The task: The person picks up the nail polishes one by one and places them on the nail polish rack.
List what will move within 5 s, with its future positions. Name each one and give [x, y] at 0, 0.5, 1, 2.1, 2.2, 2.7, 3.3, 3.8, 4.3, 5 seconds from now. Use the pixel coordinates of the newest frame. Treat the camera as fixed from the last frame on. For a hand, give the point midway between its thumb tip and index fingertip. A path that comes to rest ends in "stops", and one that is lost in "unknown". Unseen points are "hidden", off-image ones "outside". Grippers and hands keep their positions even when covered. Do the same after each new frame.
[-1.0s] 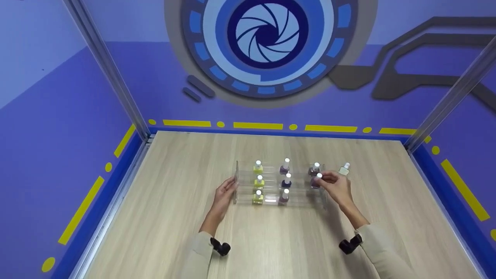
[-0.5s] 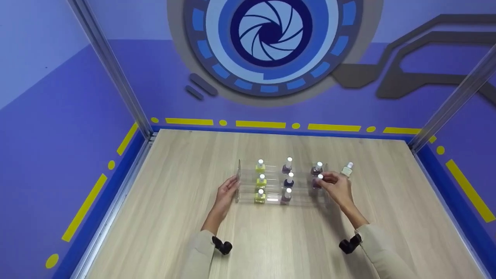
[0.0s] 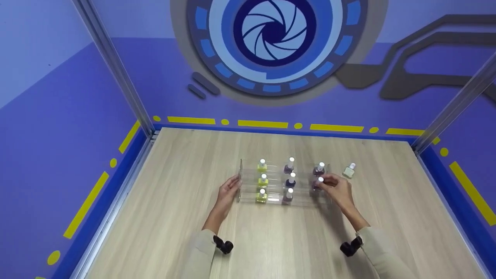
right hand: [321, 184] [327, 180] [344, 178] [355, 172] [353, 172] [351, 173] [350, 180] stops

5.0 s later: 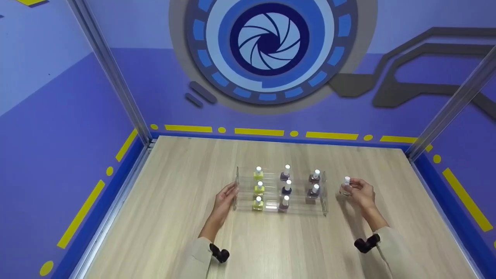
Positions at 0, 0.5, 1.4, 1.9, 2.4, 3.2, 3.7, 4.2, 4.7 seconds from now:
clear pale nail polish bottle: [346, 186] [338, 187] [327, 192] [325, 198] [320, 201] [316, 204] stops
right hand: [347, 187] [341, 186] [329, 193] [328, 199] [322, 202] [319, 206] stops

